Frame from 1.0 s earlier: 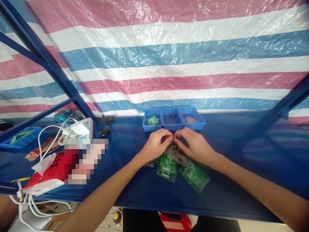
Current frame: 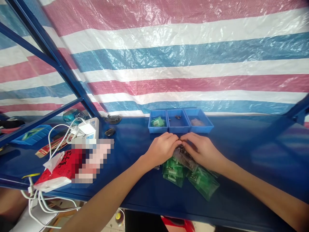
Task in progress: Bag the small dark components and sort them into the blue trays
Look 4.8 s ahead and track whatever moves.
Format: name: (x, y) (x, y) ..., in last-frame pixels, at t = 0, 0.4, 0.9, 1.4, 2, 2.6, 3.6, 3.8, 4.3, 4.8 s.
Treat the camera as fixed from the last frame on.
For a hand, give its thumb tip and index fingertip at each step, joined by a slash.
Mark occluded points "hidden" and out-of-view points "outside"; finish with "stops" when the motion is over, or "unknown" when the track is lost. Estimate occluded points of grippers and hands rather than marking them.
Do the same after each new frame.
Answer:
small dark component: (180, 139) (180, 139) (181, 140) (181, 141) hidden hidden (184, 129) (183, 117) hidden hidden
left hand: (181, 141)/(177, 146) (180, 142)/(176, 149) (183, 143)/(179, 142) (181, 144)/(181, 142) (181, 140)/(179, 145) (183, 141)/(185, 139) (174, 134)/(174, 131) (167, 132)/(172, 131) (174, 142)/(176, 142) (175, 144)/(175, 144)
right hand: (184, 142)/(180, 143) (184, 143)/(179, 142) (186, 140)/(180, 140) (185, 140)/(184, 145) (182, 142)/(182, 145) (184, 140)/(183, 144) (185, 130)/(183, 130) (186, 122)/(185, 119) (185, 142)/(181, 142) (183, 145)/(178, 146)

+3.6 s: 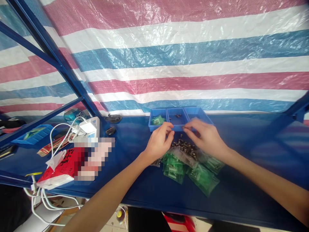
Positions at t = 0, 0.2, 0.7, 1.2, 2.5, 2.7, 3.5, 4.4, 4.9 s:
small dark component: (184, 127) (183, 115) hidden hidden hidden hidden hidden hidden hidden
left hand: (174, 132)/(174, 128) (167, 130)/(172, 128) (174, 140)/(176, 140) (175, 142)/(175, 142) (179, 138)/(182, 137) (180, 139)/(182, 137) (182, 138)/(178, 143) (182, 140)/(183, 136) (182, 138)/(181, 141)
right hand: (185, 127)/(183, 128) (186, 120)/(185, 117) (184, 140)/(181, 140) (182, 143)/(178, 144) (183, 138)/(182, 140) (183, 138)/(181, 141) (185, 140)/(181, 138) (184, 138)/(184, 142) (186, 139)/(182, 137)

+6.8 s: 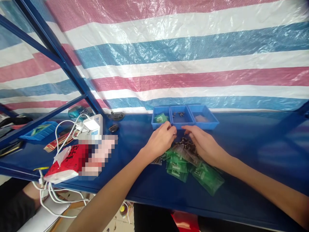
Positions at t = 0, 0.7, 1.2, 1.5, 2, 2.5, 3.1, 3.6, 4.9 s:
small clear plastic bag: hidden (180, 139) (181, 137) (185, 132) (186, 134) (186, 132) (183, 131) (195, 125) (204, 118)
left hand: (175, 135)/(174, 135) (184, 132)/(180, 129) (184, 129)/(184, 133) (186, 136)/(185, 129) (186, 141)/(187, 134) (181, 134)/(186, 132) (181, 134)/(180, 134) (177, 133)/(177, 130) (177, 139)/(178, 143)
right hand: (191, 136)/(180, 131) (191, 137)/(181, 132) (190, 138)/(186, 139) (190, 137)/(186, 140) (189, 137)/(186, 141) (190, 136)/(185, 138) (191, 134)/(184, 131) (200, 124)/(198, 128) (187, 142)/(185, 144)

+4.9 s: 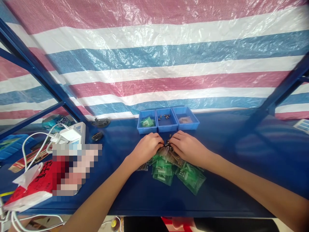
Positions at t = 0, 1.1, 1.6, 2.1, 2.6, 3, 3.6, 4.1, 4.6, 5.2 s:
small dark component: hidden hidden (169, 137) (169, 137) (169, 139) (168, 138) (170, 137) (168, 137) (170, 126) (171, 115)
left hand: (162, 143)/(164, 146) (167, 139)/(168, 135) (167, 140)/(169, 138) (166, 138)/(170, 140) (168, 139)/(170, 140) (169, 139)/(167, 142) (169, 141)/(169, 136) (167, 139)/(170, 136) (169, 137)/(170, 143) (160, 136)/(164, 135)
right hand: (171, 145)/(170, 146) (171, 142)/(168, 143) (172, 140)/(171, 143) (170, 142)/(169, 143) (171, 141)/(169, 139) (172, 140)/(167, 139) (171, 138)/(172, 143) (172, 140)/(169, 143) (171, 141)/(169, 139) (173, 119)/(171, 116)

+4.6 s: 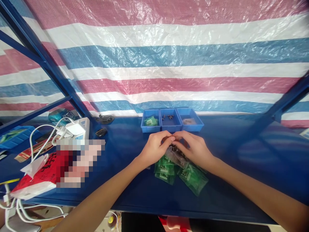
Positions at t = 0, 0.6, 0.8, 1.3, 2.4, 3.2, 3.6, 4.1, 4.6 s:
small dark component: (174, 126) (177, 115) hidden hidden hidden hidden hidden hidden hidden
left hand: (174, 137)/(174, 142) (164, 135)/(167, 134) (164, 135)/(166, 134) (164, 137)/(167, 138) (169, 143)/(172, 145) (169, 144)/(167, 145) (169, 146)/(167, 147) (170, 146)/(169, 145) (171, 142)/(173, 141)
right hand: (175, 141)/(173, 139) (178, 119)/(176, 116) (181, 122)/(179, 117) (179, 144)/(175, 144) (178, 145)/(174, 147) (176, 144)/(172, 145) (175, 145)/(171, 144) (176, 144)/(171, 142) (176, 142)/(173, 145)

